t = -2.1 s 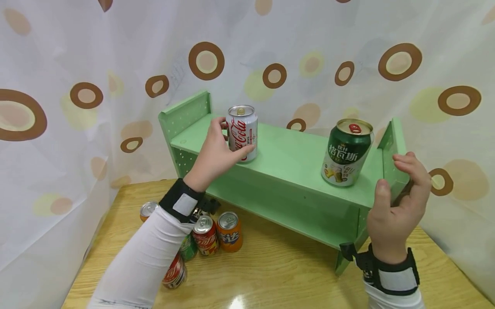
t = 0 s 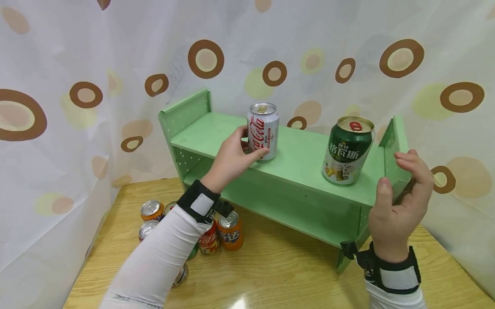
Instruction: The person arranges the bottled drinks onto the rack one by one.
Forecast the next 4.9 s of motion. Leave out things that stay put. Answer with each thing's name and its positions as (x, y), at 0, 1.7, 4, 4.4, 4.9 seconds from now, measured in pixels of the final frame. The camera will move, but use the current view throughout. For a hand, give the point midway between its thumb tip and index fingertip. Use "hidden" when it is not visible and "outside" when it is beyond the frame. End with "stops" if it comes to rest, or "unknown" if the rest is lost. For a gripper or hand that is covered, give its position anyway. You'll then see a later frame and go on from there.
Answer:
silver Coca-Cola can: (263, 132) (295, 138) (306, 140) stops
left hand: (266, 138) (294, 146) (300, 147) (279, 154) (253, 191)

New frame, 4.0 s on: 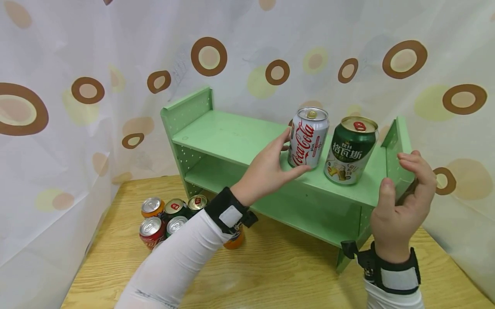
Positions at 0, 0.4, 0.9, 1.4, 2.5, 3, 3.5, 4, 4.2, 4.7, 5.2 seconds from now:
left hand: (303, 146) (281, 154) (255, 189) (224, 198) (169, 231) (171, 239) (177, 244) (184, 251) (184, 252) (184, 252) (178, 248)

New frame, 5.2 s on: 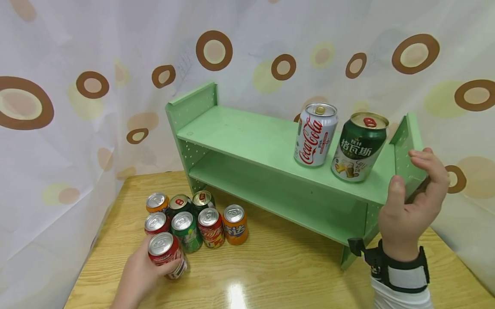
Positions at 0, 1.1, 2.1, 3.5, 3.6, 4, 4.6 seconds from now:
red Coca-Cola can: (169, 256) (173, 221) (198, 166) (238, 133) (238, 133) (241, 132) (248, 129)
left hand: (183, 244) (187, 205) (214, 155) (249, 124) (250, 124) (251, 123) (258, 121)

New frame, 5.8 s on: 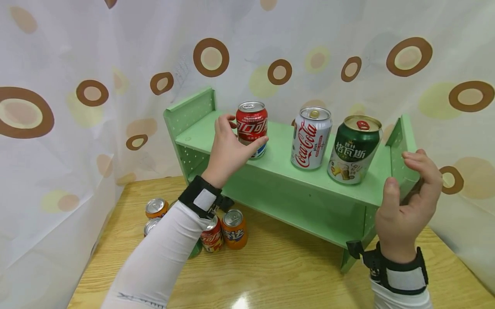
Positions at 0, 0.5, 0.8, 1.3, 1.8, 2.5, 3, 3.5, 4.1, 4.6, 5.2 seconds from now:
red Coca-Cola can: (252, 130) (253, 130) (255, 130) (256, 129) (259, 129) (267, 131) (272, 131) stops
left hand: (256, 127) (257, 131) (259, 132) (259, 130) (261, 130) (269, 132) (273, 133) (275, 133) (274, 136) (231, 147) (190, 183)

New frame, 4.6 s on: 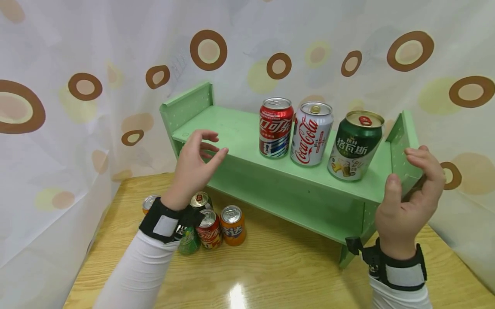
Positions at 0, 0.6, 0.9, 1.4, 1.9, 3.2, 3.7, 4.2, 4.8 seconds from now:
red Coca-Cola can: (153, 232) (153, 232) (153, 232) (153, 232) (153, 238) (153, 237) (146, 234) (136, 222) (127, 197)
left hand: (230, 143) (187, 180) (174, 195) (161, 213) (165, 219) (168, 226) (161, 222) (152, 209) (145, 181)

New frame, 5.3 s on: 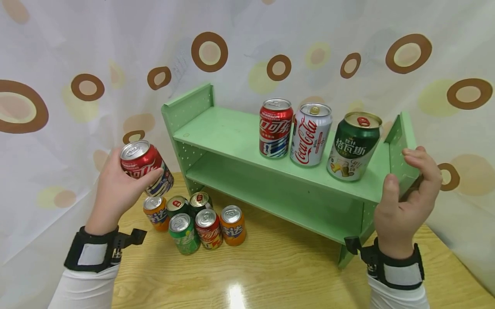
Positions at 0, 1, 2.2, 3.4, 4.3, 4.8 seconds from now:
red Coca-Cola can: (147, 168) (190, 138) (212, 130) (224, 126) (228, 125) (234, 124)
left hand: (158, 157) (201, 129) (222, 123) (231, 123) (236, 123) (242, 126)

